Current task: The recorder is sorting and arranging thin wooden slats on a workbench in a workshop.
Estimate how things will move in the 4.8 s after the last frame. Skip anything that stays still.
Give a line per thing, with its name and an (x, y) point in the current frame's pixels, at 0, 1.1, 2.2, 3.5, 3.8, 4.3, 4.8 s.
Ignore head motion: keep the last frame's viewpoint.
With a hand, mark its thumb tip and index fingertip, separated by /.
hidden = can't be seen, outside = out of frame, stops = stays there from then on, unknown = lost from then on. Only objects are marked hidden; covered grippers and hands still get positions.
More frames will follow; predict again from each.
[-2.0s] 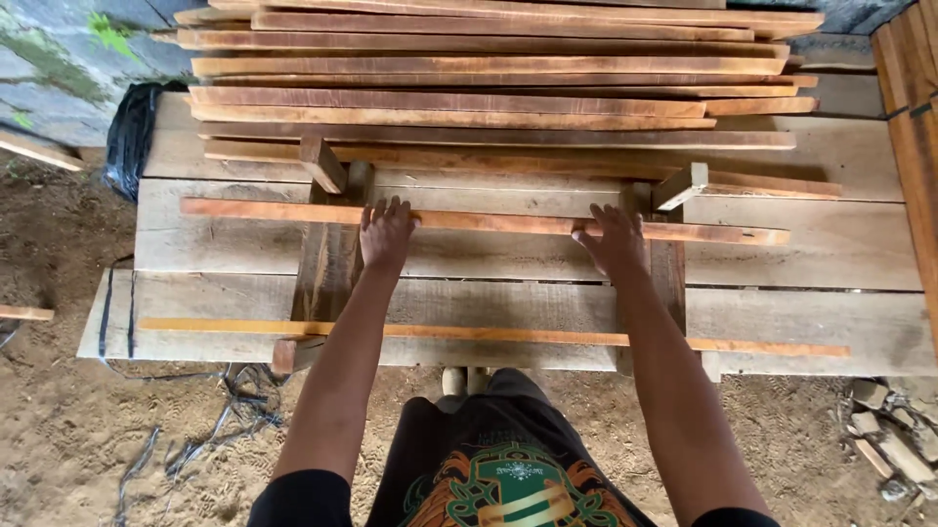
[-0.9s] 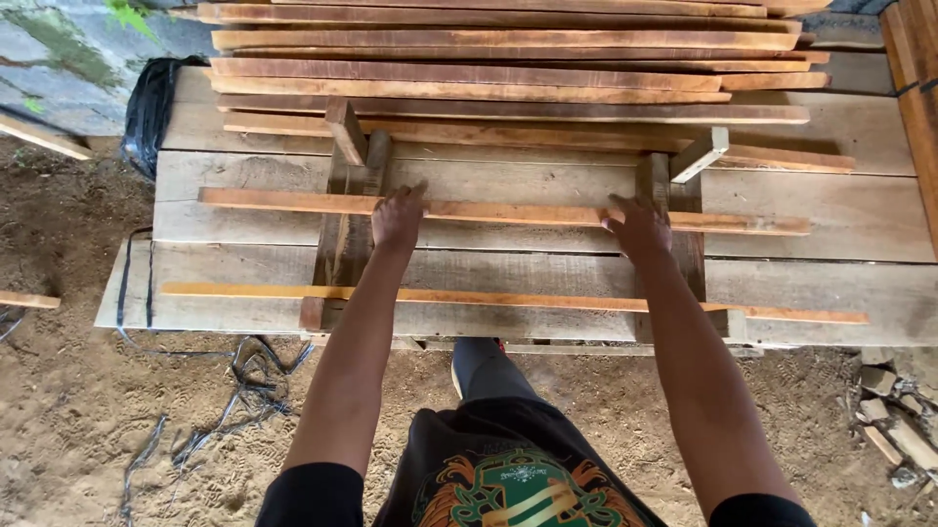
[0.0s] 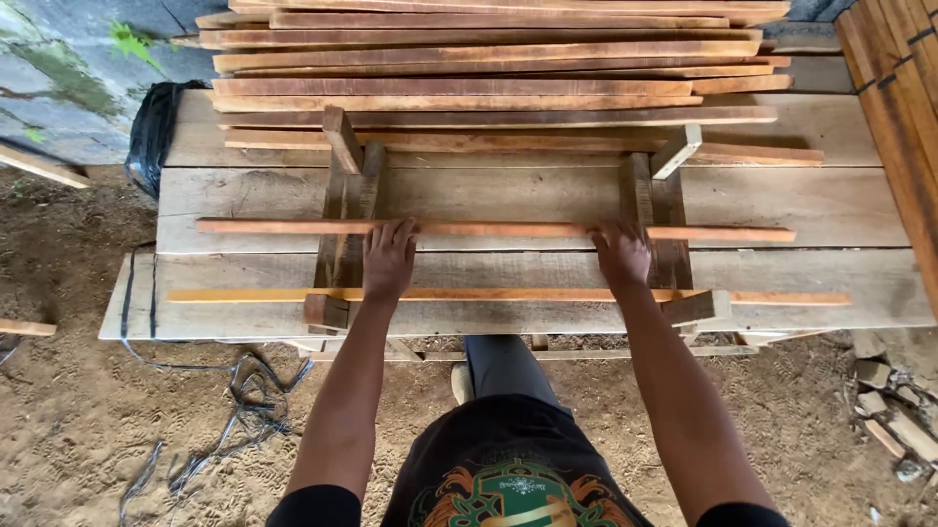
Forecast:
reddish-brown wooden slat: (495, 228) (496, 260) (494, 273) stops
long orange-brown wooden slat: (488, 53) (488, 53) (488, 53) (488, 53) (491, 55) (504, 49) (505, 121)
left hand: (415, 238)/(412, 222) (421, 252)/(411, 252) (416, 247)/(406, 267) (391, 33)/(382, 5) (395, 43)/(384, 16) (392, 44)/(380, 17) (408, 105)/(376, 84)
right hand: (590, 234)/(598, 227) (585, 252)/(597, 253) (583, 241)/(592, 260) (567, 21)/outside (563, 26)/(572, 0) (582, 28)/outside (593, 105)/(633, 85)

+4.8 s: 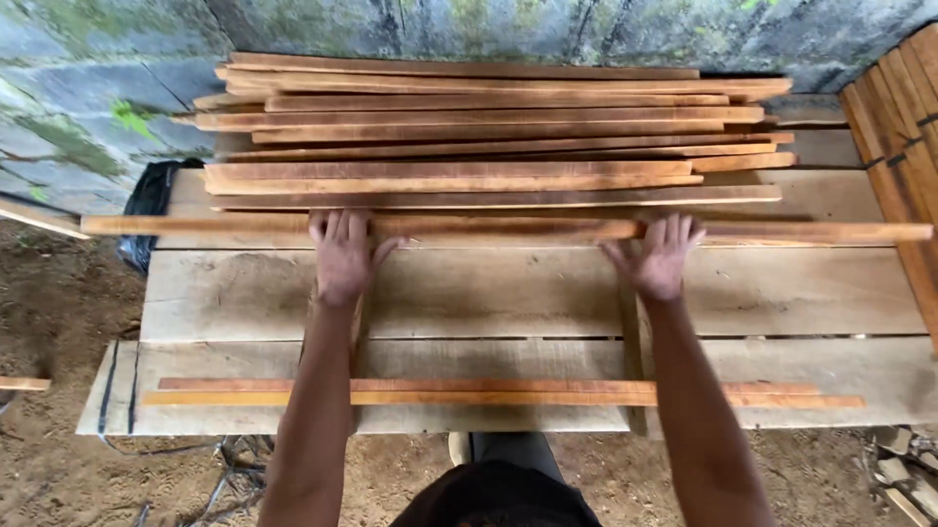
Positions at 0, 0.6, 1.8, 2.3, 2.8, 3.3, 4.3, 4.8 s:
long orange-brown wooden slat: (506, 228) (496, 272) (501, 291) (500, 295) (503, 305) (496, 310) (498, 329) (496, 330)
left hand: (403, 241)/(370, 220) (415, 280)/(403, 256) (406, 302)/(398, 295) (407, 303)/(398, 296) (401, 318)/(400, 309) (401, 326)/(398, 318) (403, 343)/(397, 336) (406, 346)/(401, 325)
right hand: (596, 239)/(638, 221) (574, 282)/(592, 262) (590, 303)/(593, 288) (585, 306)/(584, 294) (585, 315)/(588, 296) (581, 328)/(592, 317) (577, 345)/(589, 334) (573, 348)/(584, 323)

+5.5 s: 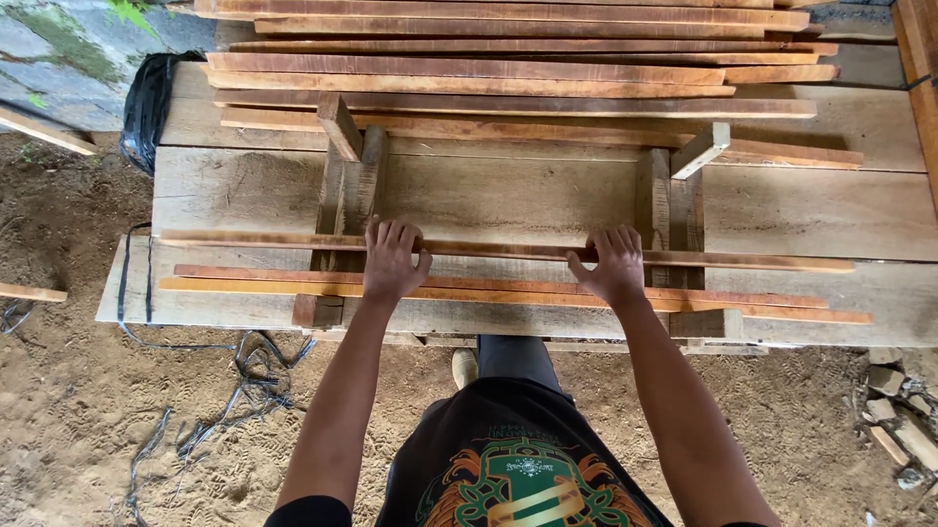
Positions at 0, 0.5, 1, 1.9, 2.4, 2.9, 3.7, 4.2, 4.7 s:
long orange-brown wooden slat: (506, 250) (506, 264) stops
long brown wooden slat: (532, 47) (532, 47) (532, 47) (532, 47) (532, 47) (536, 42) (561, 49) (546, 51) (514, 152)
left hand: (420, 251)/(416, 239) (429, 242)/(417, 248) (425, 238)/(417, 256) (420, 224)/(414, 244) (424, 106)/(416, 118) (426, 40)/(425, 29) (425, 23)/(420, 3) (434, 40)/(415, 17) (421, 155)/(388, 128)
right hand: (573, 253)/(589, 246) (574, 246)/(593, 256) (576, 245)/(597, 261) (599, 228)/(606, 250) (603, 118)/(610, 125) (607, 33)/(606, 28) (601, 22)/(608, 13) (618, 44)/(654, 23) (582, 151)/(620, 132)

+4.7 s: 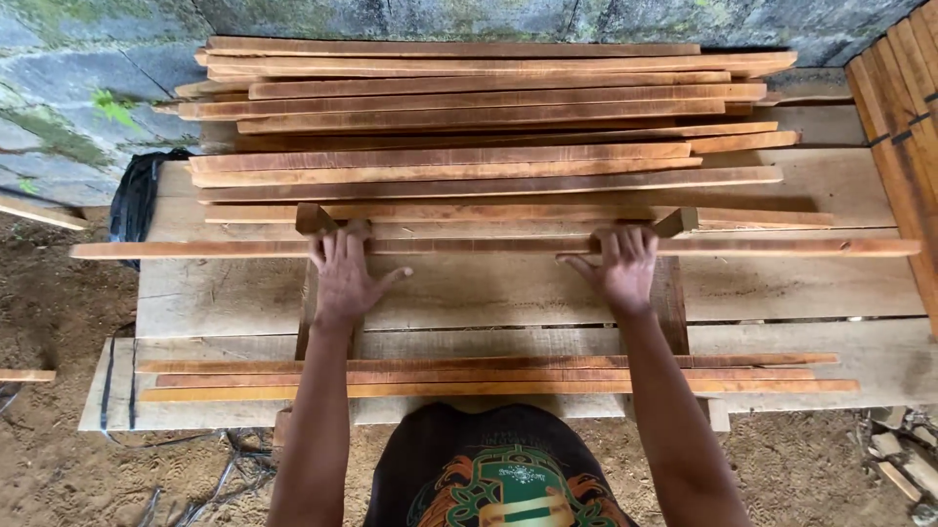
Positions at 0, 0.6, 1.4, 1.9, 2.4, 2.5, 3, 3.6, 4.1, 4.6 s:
long brown wooden slat: (495, 246) (501, 260) (500, 274) (500, 284) (503, 295) (503, 297) (497, 305) (498, 329) (500, 343) (504, 335)
left hand: (401, 265)/(368, 239) (414, 267)/(404, 249) (404, 278)/(398, 260) (395, 301)/(394, 283) (395, 313)/(396, 292) (393, 316)/(394, 298) (396, 327)/(392, 311) (396, 326)/(392, 323) (393, 327)/(392, 335) (401, 263)/(396, 278)
right hand: (561, 255)/(596, 235) (556, 268)/(570, 254) (564, 284)/(571, 259) (561, 298)/(579, 281) (565, 303)/(574, 288) (565, 307)/(573, 292) (559, 316)/(573, 299) (566, 321)/(579, 326) (571, 330)/(583, 342) (561, 254)/(573, 261)

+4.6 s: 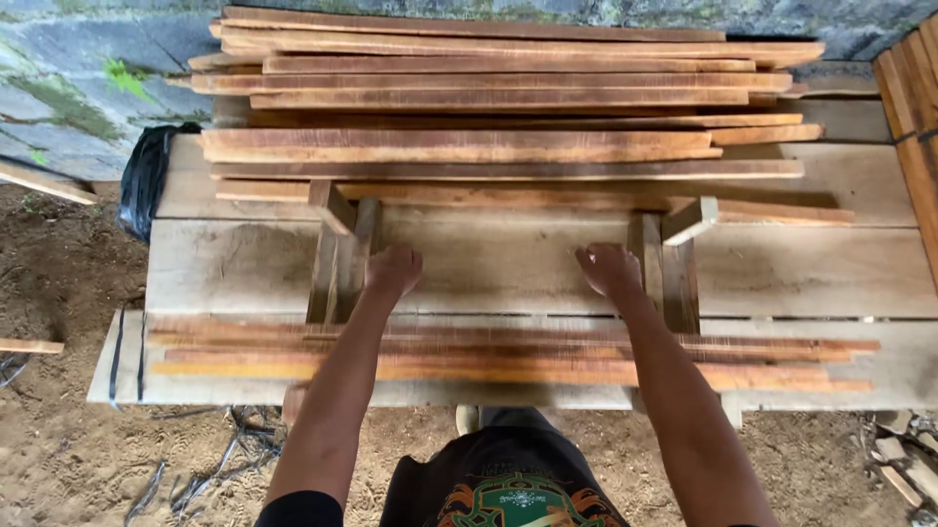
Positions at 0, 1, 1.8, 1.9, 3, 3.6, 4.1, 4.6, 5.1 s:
thin pale-edged wooden slat: (520, 45) (517, 29) (510, 33) (510, 22) (501, 82) (509, 211) (511, 233) (511, 245) (511, 253)
left hand: (414, 255)/(408, 271) (426, 58)/(417, 29) (398, 48)/(387, 35) (398, 45)/(384, 38) (429, 87)/(404, 70) (425, 215)/(404, 199) (437, 240)/(427, 222) (430, 235)/(420, 218) (434, 258)/(423, 241)
right hand: (575, 251)/(587, 258) (570, 59)/(583, 23) (590, 34)/(597, 30) (593, 29)/(591, 26) (571, 89)/(589, 71) (592, 211)/(615, 194) (575, 245)/(588, 228) (576, 243)/(586, 239) (574, 267)/(589, 248)

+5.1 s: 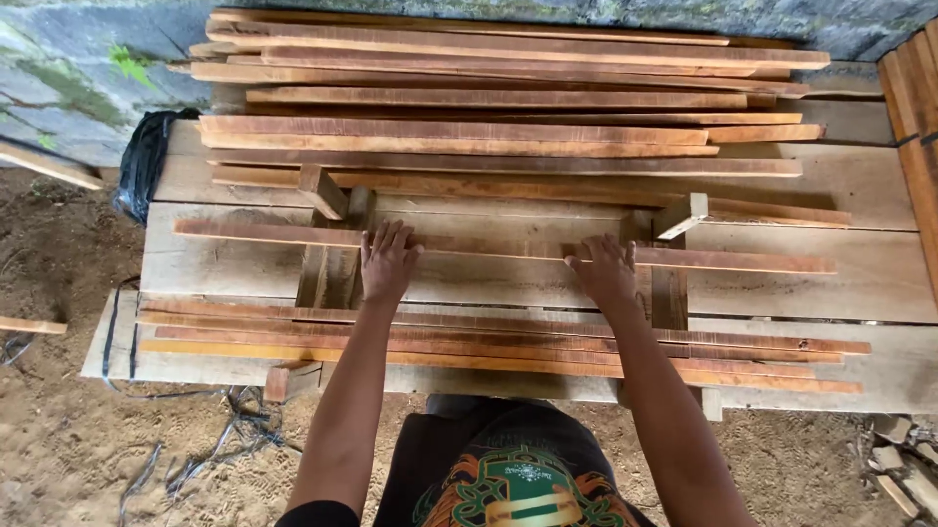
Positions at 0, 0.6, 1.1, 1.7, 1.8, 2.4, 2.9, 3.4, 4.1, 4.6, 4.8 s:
thin pale-edged wooden slat: (503, 246) (498, 256) (492, 271) (498, 295) stops
wide tan wooden slat: (517, 47) (517, 47) (517, 47) (517, 47) (517, 47) (517, 47) (517, 47) (517, 47) (499, 22) (497, 43) (497, 43)
brown wooden slat with angled end: (469, 28) (469, 28) (469, 28) (469, 28) (469, 28) (469, 28) (469, 28) (469, 28) (456, 13) (456, 25) (455, 36)
left hand: (422, 249)/(412, 232) (408, 262)/(405, 249) (411, 276)/(405, 258) (425, 280)/(418, 276) (424, 277)/(417, 277) (419, 270)/(412, 285) (421, 269)/(406, 280) (411, 146)/(406, 153) (418, 28)/(401, 9) (403, 23)/outside (404, 30)/(394, 5)
right hand: (567, 262)/(583, 243) (571, 265)/(588, 259) (571, 288)/(587, 270) (569, 289)/(585, 289) (569, 288)/(585, 290) (577, 284)/(584, 292) (566, 269)/(589, 279) (574, 138)/(582, 146) (568, 25)/outside (559, 22)/outside (555, 22)/(572, 3)

